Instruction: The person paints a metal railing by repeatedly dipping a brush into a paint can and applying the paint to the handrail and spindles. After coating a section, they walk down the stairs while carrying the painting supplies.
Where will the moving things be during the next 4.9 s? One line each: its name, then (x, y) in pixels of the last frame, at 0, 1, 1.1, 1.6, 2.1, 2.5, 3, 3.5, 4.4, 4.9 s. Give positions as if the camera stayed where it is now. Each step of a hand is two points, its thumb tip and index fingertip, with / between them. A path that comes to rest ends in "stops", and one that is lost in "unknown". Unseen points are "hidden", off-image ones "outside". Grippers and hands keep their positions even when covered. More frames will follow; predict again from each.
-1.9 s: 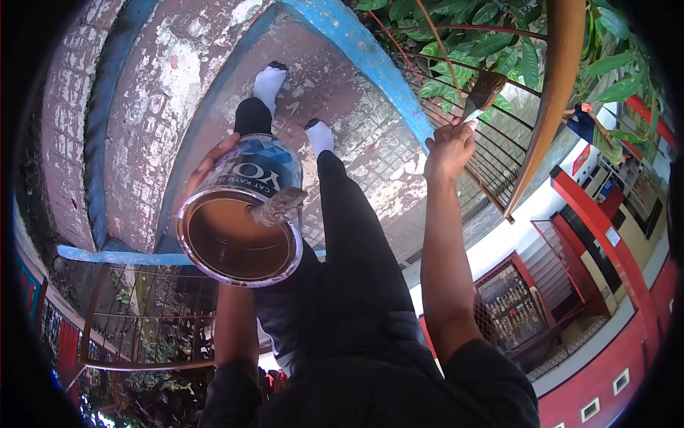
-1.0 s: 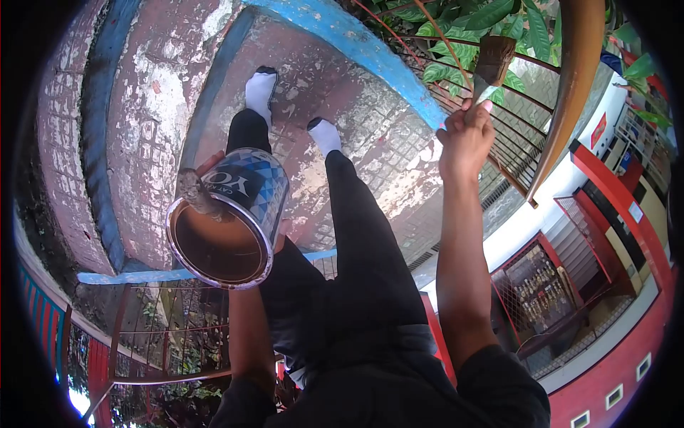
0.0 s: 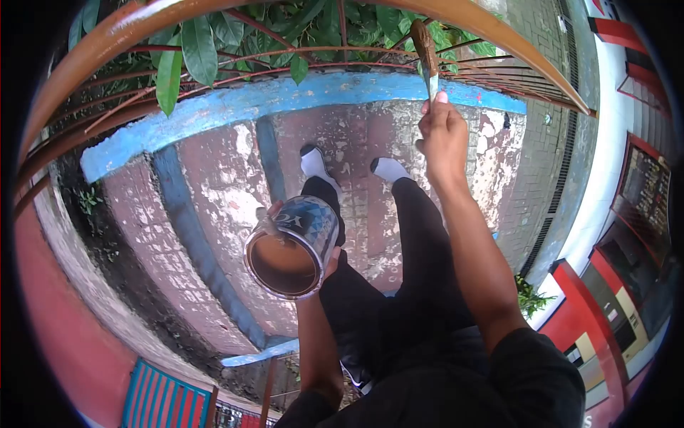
open can of brown paint: (293, 247) (328, 221) (329, 216) (331, 203) (332, 200) (330, 189) (333, 188) (323, 191) stops
paintbrush with green handle: (430, 68) (431, 77) (430, 78) (432, 81) (411, 69) (407, 76) (464, 82) (380, 88) (373, 89) (441, 78)
left hand: (344, 247)/(271, 209) (365, 225)/(307, 195) (367, 218)/(311, 190) (366, 207)/(314, 179) (375, 198)/(324, 171) (369, 193)/(318, 167) (368, 194)/(321, 165) (358, 194)/(308, 169) (364, 193)/(310, 166) (360, 195)/(309, 171)
right hand: (437, 97)/(415, 120) (442, 91)/(420, 111) (441, 91)/(418, 110) (439, 96)/(414, 106) (410, 92)/(399, 99) (419, 100)/(405, 119) (466, 96)/(444, 107) (396, 103)/(384, 122) (391, 104)/(383, 119) (443, 92)/(425, 105)

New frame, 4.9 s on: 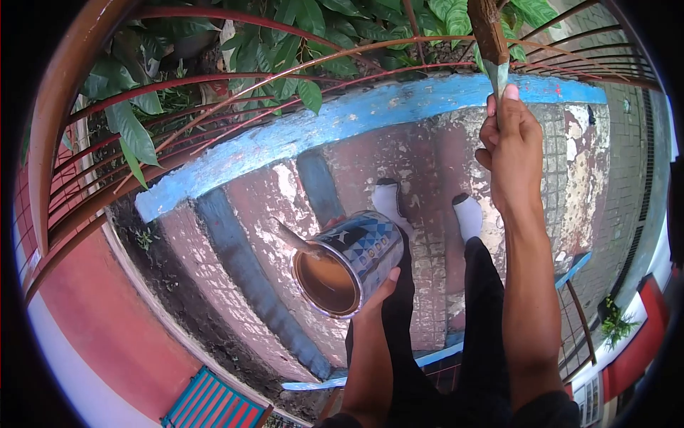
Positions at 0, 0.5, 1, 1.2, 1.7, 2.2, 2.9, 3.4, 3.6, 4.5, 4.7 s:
open can of brown paint: (347, 262) (353, 260) (352, 262) (350, 264) (355, 263) (355, 264) (364, 260) stops
paintbrush with green handle: (495, 61) (388, 99) (464, 64) (466, 65) (384, 101) (485, 76) (409, 75) (488, 55) (462, 56) (418, 80) (411, 99)
left hand: (393, 269)/(332, 231) (403, 266)/(338, 226) (401, 266)/(338, 226) (398, 268)/(337, 228) (403, 269)/(341, 227) (405, 270)/(339, 226) (414, 270)/(349, 223) (412, 274)/(349, 221) (413, 273)/(347, 221) (409, 272)/(352, 225) (409, 272)/(357, 227)
right hand: (505, 86)/(480, 116) (415, 120)/(413, 152) (485, 86)/(473, 120) (484, 85)/(462, 116) (411, 119)/(410, 143) (498, 92)/(480, 122) (437, 97)/(440, 124) (497, 86)/(482, 118) (477, 83)/(452, 110) (433, 101)/(411, 127) (435, 120)/(431, 144)

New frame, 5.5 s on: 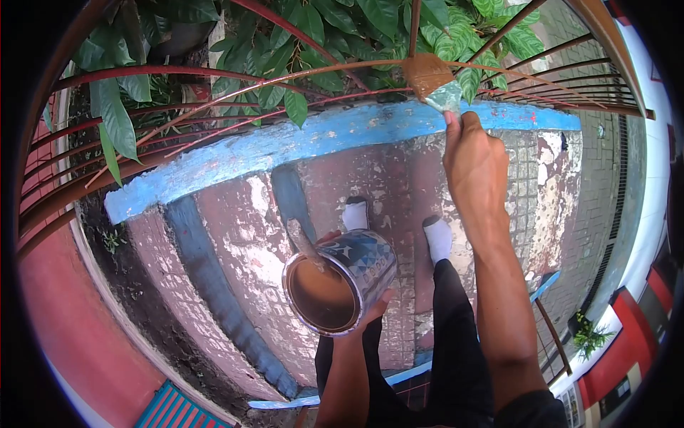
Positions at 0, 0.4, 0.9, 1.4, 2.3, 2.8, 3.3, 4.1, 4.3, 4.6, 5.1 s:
open can of brown paint: (339, 281) (338, 282) (334, 282) (327, 286) (302, 294) (302, 296) (309, 293) (309, 292) (307, 292) (301, 291) (288, 291)
paintbrush with green handle: (440, 92) (435, 90) (435, 93) (414, 151) (320, 116) (354, 87) (308, 114) (357, 84) (352, 88) (276, 136) (386, 81)
left hand: (400, 289)/(333, 235) (398, 292)/(327, 237) (392, 292)/(327, 237) (381, 299)/(319, 252) (350, 300)/(294, 263) (350, 303)/(292, 254) (347, 296)/(296, 250) (348, 293)/(293, 253) (339, 295)/(295, 251) (351, 296)/(290, 253) (338, 294)/(290, 250)
right hand: (454, 117)/(464, 133) (452, 115)/(457, 135) (448, 122)/(453, 139) (432, 182)/(440, 195) (327, 146)/(337, 170) (365, 115)/(374, 140) (314, 146)/(332, 167) (366, 117)/(372, 140) (377, 114)/(360, 139) (303, 146)/(285, 183) (407, 104)/(390, 144)

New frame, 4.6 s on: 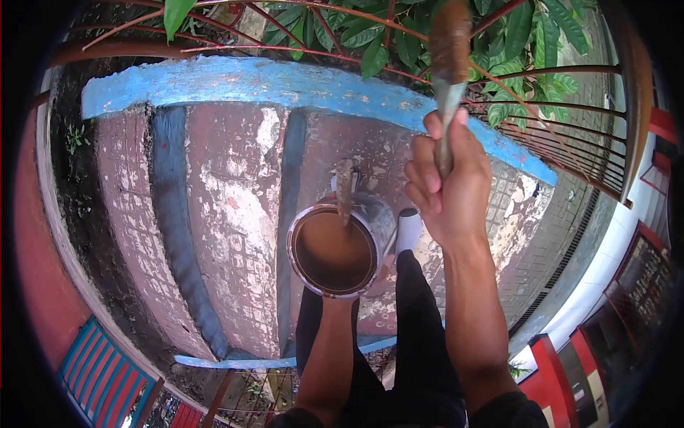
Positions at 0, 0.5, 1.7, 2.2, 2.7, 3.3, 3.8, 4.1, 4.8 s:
open can of brown paint: (341, 245) (336, 242) (353, 237) stops
paintbrush with green handle: (449, 86) (531, 104) (515, 91) (480, 81) (538, 72) (518, 97) (484, 70) (463, 82) (512, 81)
left hand: (400, 260)/(338, 201) (393, 256)/(352, 197) (405, 255)/(362, 198) (404, 256)/(360, 200) (401, 256)/(354, 198) (398, 256)/(352, 199) (400, 255)/(359, 202) (403, 254)/(363, 200) (406, 254)/(353, 192)
right hand: (467, 109)/(432, 129) (535, 127)/(509, 144) (529, 118)/(487, 146) (499, 100)/(459, 126) (561, 109)/(512, 120) (505, 126)/(494, 141) (468, 123)/(487, 89) (467, 141)/(480, 99) (504, 133)/(516, 108)

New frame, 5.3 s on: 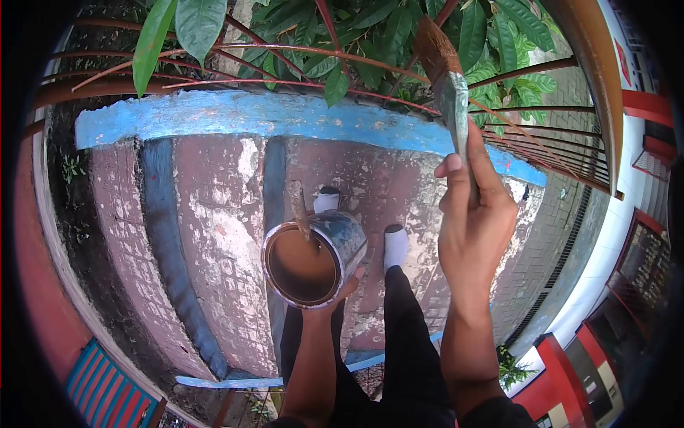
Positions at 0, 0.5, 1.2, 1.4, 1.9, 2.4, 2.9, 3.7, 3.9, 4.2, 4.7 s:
open can of brown paint: (312, 259) (314, 259) (312, 259) (312, 259) (321, 256) (318, 258) (317, 258) (300, 266) (302, 266) (306, 267) outside
paintbrush with green handle: (452, 96) (435, 94) (522, 105) (469, 85) (472, 69) (545, 107) (412, 76) (442, 100) (377, 109) (438, 167) (474, 378)
left hand: (368, 270)/(309, 220) (366, 270)/(324, 225) (363, 271)/(308, 221) (363, 272)/(314, 224) (370, 269)/(330, 225) (367, 272)/(320, 224) (364, 273)/(323, 231) (351, 279)/(302, 230) (348, 278)/(300, 231) (347, 281)/(310, 246) outside
right hand: (451, 160)/(464, 121) (422, 170)/(440, 123) (505, 163)/(524, 132) (461, 160)/(484, 112) (459, 156)/(477, 101) (531, 177)/(549, 138) (413, 197)/(452, 113) (432, 152)/(447, 122) (386, 165)/(398, 133) (436, 224)/(447, 189) (478, 400)/(481, 373)

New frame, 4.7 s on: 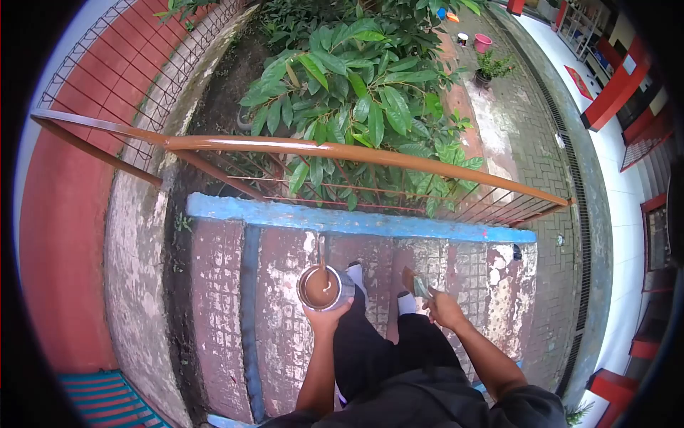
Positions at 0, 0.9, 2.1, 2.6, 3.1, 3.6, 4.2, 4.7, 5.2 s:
open can of brown paint: (325, 288) (365, 336) (381, 323) (378, 332) (359, 316) (344, 282) (334, 276) stops
paintbrush with green handle: (419, 287) (492, 310) (477, 330) (369, 368) (396, 311) (383, 261) (358, 195) (345, 202) (360, 194)
left hand: (350, 298)/(315, 282) (393, 351)/(356, 325) (396, 341)/(361, 309) (387, 340)/(359, 311) (374, 332)/(342, 296) (360, 288)/(330, 264) (335, 270)/(329, 263) (350, 277)/(323, 265) (350, 276)/(328, 263)
right hand: (429, 302)/(427, 290) (505, 319)/(509, 312) (518, 349)/(522, 335) (379, 371)/(381, 366) (431, 304)/(432, 295) (413, 264)/(414, 258) (366, 206)/(366, 200) (350, 215)/(349, 210) (362, 205)/(363, 200)

